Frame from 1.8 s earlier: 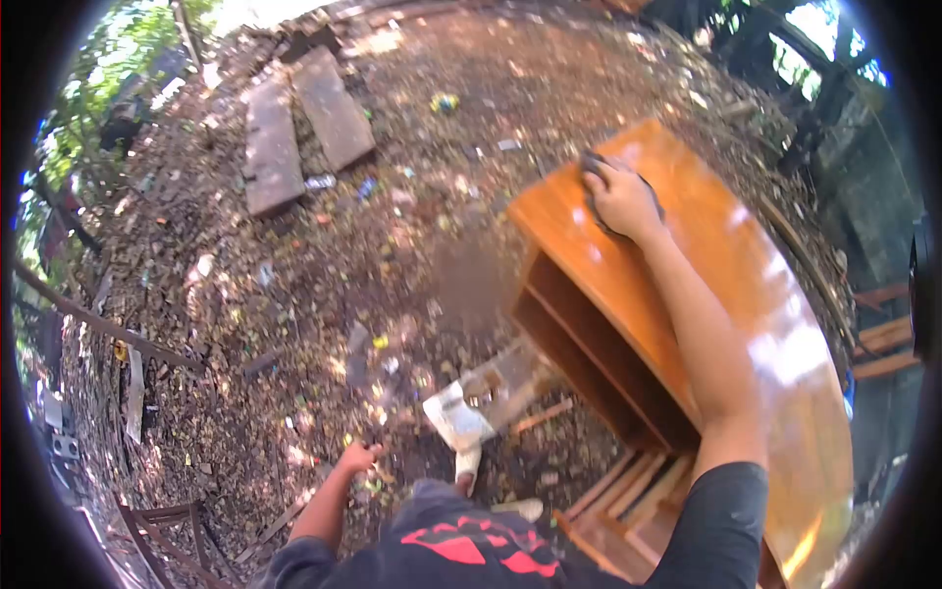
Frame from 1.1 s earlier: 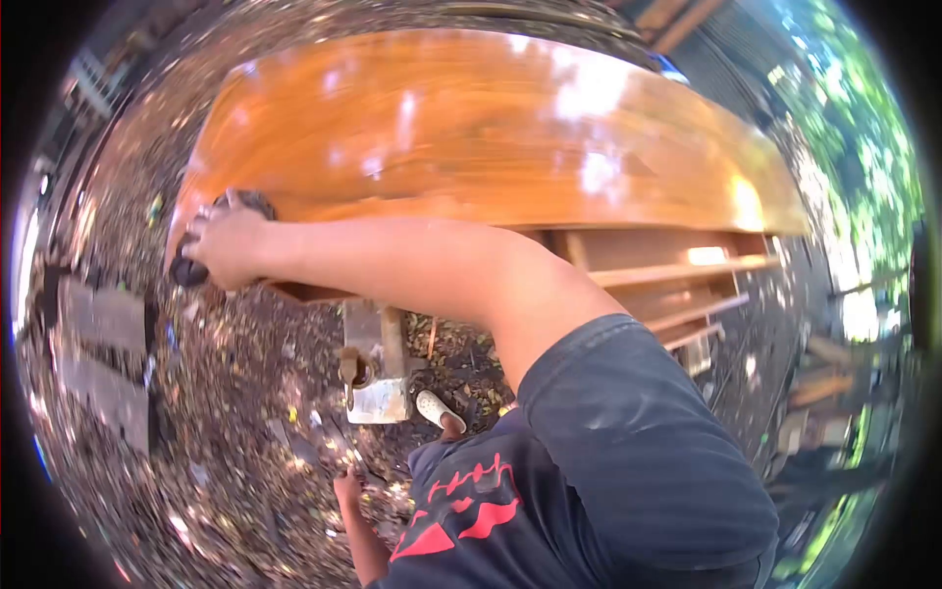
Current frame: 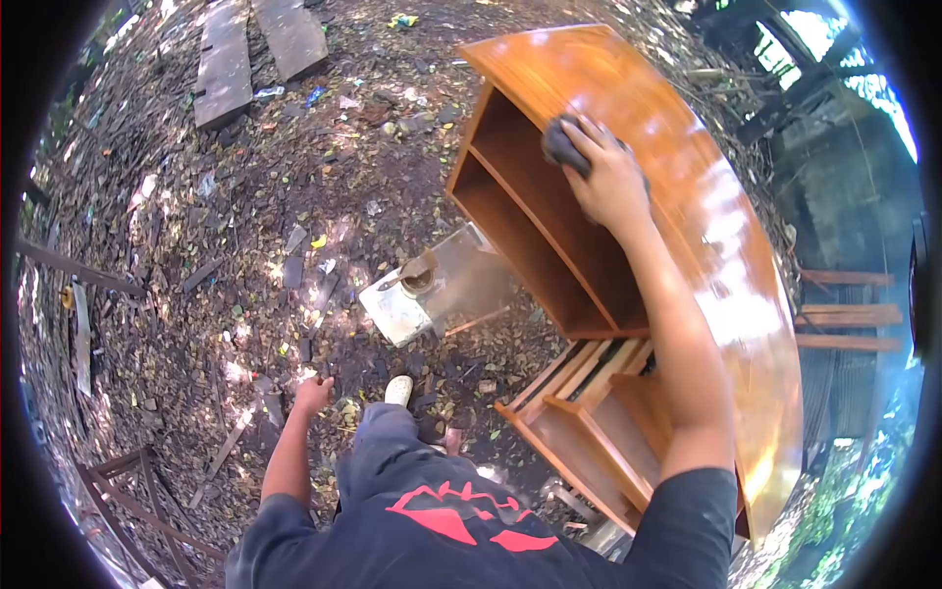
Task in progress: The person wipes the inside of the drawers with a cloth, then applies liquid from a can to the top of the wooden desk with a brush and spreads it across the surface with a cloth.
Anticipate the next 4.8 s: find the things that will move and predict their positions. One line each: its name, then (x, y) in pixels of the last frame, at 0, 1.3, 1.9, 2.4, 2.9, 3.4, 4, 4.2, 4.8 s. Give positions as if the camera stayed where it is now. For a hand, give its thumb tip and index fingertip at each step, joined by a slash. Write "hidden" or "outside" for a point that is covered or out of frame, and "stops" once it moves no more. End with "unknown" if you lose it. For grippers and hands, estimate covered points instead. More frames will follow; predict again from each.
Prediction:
dark gray-brown cloth: (570, 146) (741, 444) (756, 513) (758, 541) (751, 551) (754, 523) (752, 559) (748, 551) (744, 499)
left hand: (332, 383)/(325, 388) (419, 491)/(411, 498) (495, 506)/(484, 507) (545, 529)/(533, 529) outside outside outside outside (464, 585)/(458, 587)
right hand: (573, 165)/(571, 125) (733, 454)/(744, 437) (747, 520)/(759, 510) (750, 546)/(762, 537) (749, 551)/(752, 546) (745, 528)/(748, 523) (750, 565)/(751, 557) (750, 553)/(749, 549) (748, 502)/(743, 499)

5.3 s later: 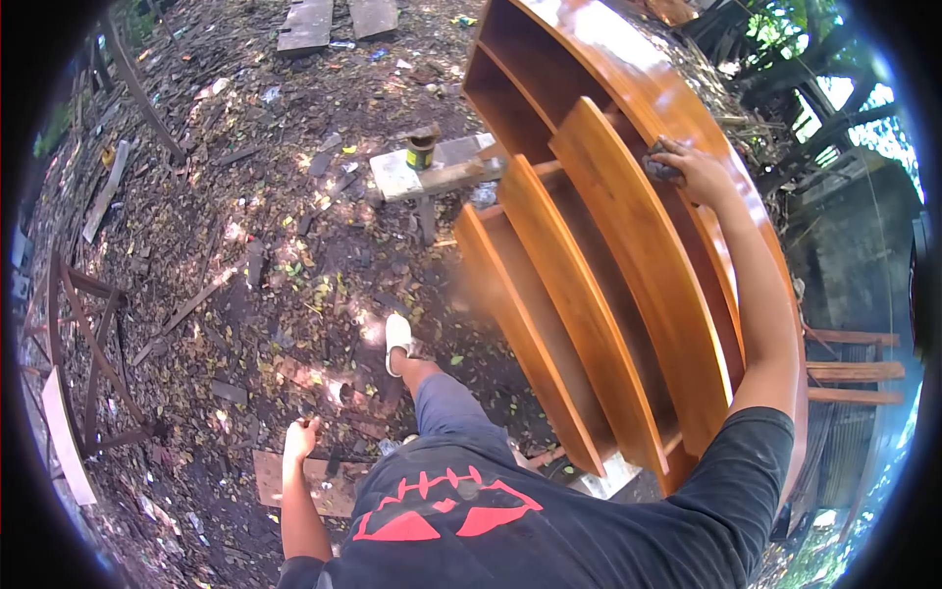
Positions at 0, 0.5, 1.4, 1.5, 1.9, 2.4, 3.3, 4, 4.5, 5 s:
dark gray-brown cloth: (664, 162) (526, 14) (413, 6) (405, 14) (375, 52) (342, 103) outside (617, 18) (618, 19) (625, 42)
left hand: (316, 419)/(316, 426) (244, 321)/(247, 337) (220, 119)/(214, 129) (230, 113)/(223, 124) (291, 59)/(282, 64) (400, 14)/(394, 17) (490, 14)/(485, 16) (573, 48)/(568, 46) (679, 86)/(676, 90) (685, 107)/(684, 109)
right hand: (676, 178)/(655, 156) (541, 19)/(524, 9) (412, 14)/(402, 9) (400, 53)/(400, 48) (382, 150)/(387, 163) (362, 102)/(360, 112) outside (617, 16)/(622, 18) (619, 19)/(617, 12) (641, 44)/(625, 41)

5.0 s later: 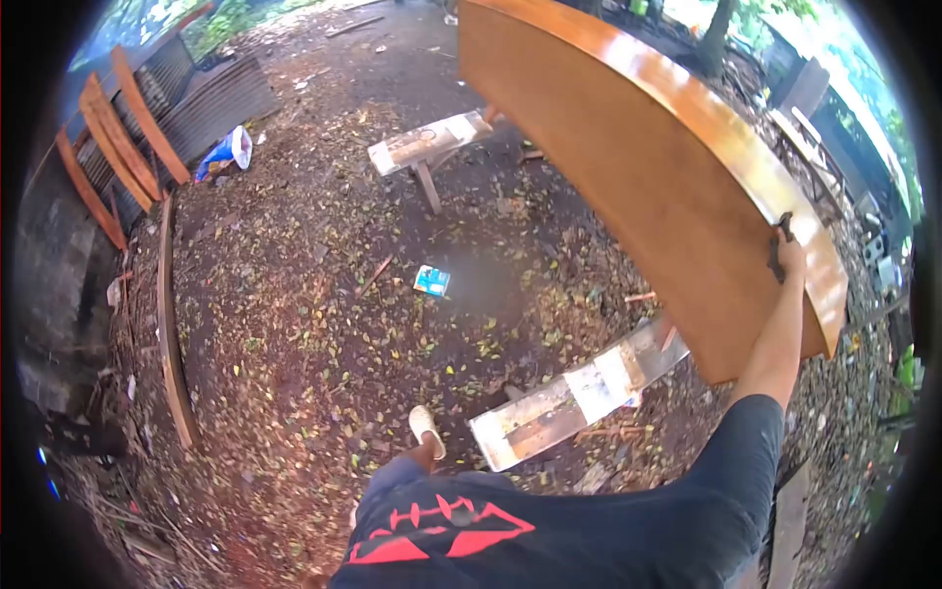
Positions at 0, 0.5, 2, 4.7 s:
dark gray-brown cloth: (780, 247) (694, 127) hidden (853, 381)
left hand: (329, 536)/(323, 537) (292, 259)/(287, 268) (399, 227)/(390, 224) (664, 454)/(656, 449)
right hand: (779, 224)/(783, 231) (685, 118)/(696, 120) (430, 442)/(427, 432) (850, 389)/(856, 372)

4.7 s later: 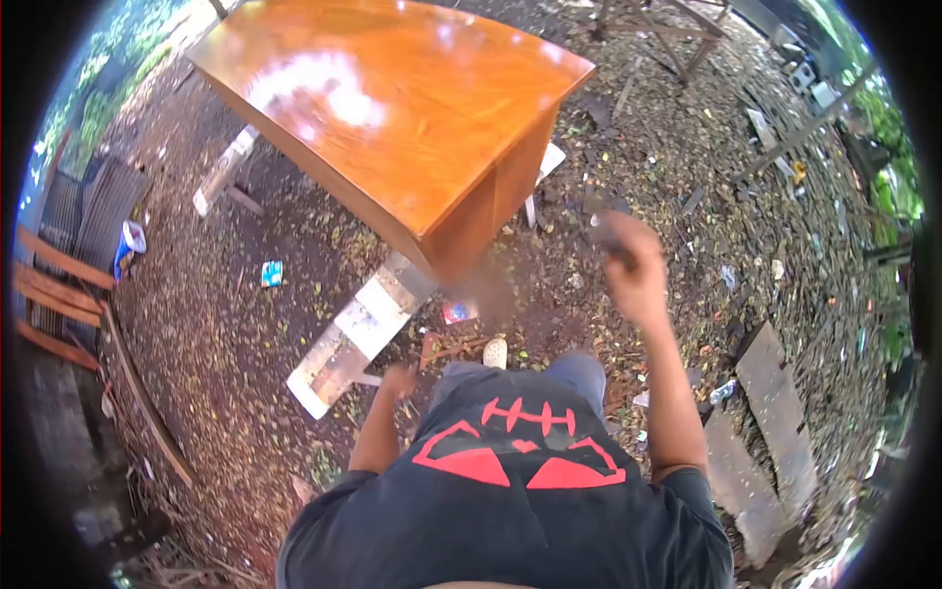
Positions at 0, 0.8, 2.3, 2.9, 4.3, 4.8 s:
dark gray-brown cloth: (614, 240) (673, 57) (386, 43) (440, 33) (397, 44) (309, 35)
left hand: (416, 379)/(411, 374) (580, 234)/(576, 247) (599, 121)/(601, 127) (575, 100)/(578, 100) (543, 76)/(549, 78) (518, 69)/(523, 67)
right hand: (618, 258)/(610, 221) (688, 47)/(668, 46) (386, 38)/(377, 45) (438, 30)/(438, 34) (391, 40)/(383, 42) (311, 33)/(297, 37)

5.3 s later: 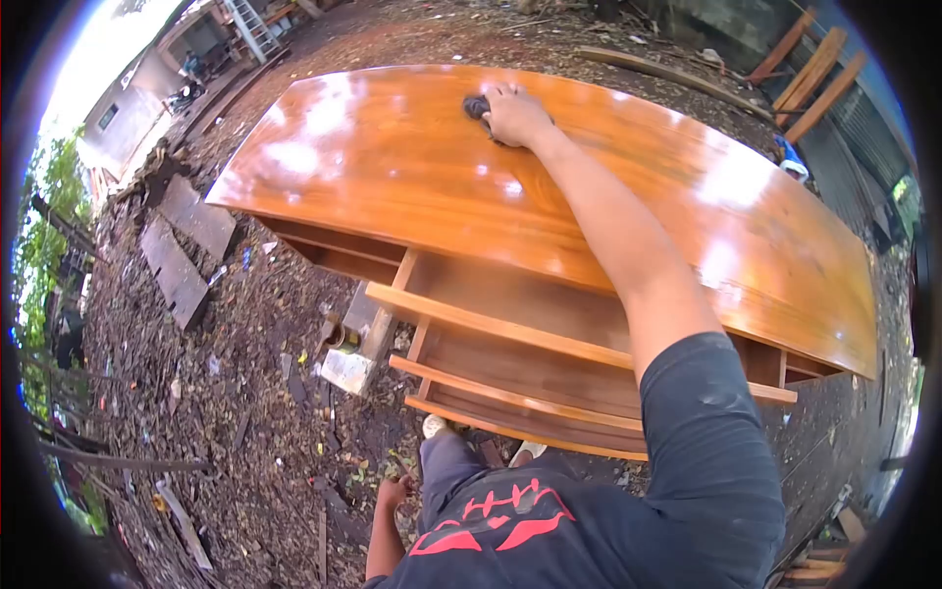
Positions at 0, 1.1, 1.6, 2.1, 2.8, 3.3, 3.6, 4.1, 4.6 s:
dark gray-brown cloth: (483, 113) (619, 139) (749, 179) (800, 241) (819, 259) (829, 269) (847, 286) (880, 334) (834, 435)
left hand: (408, 475)/(410, 485) (404, 464)/(403, 471) (418, 459)/(414, 466) (515, 512)/(505, 515) (546, 519)/(529, 524) (526, 516)/(511, 514) (524, 510)/(512, 517) (524, 515)/(514, 514) (527, 519)/(511, 524)
right hand: (486, 111)/(494, 96) (623, 132)/(635, 122) (746, 187)/(754, 177) (804, 243)/(809, 239) (825, 254)/(828, 247) (832, 272)/(836, 264) (855, 281)/(857, 278) (881, 328)/(884, 328) (829, 436)/(840, 420)

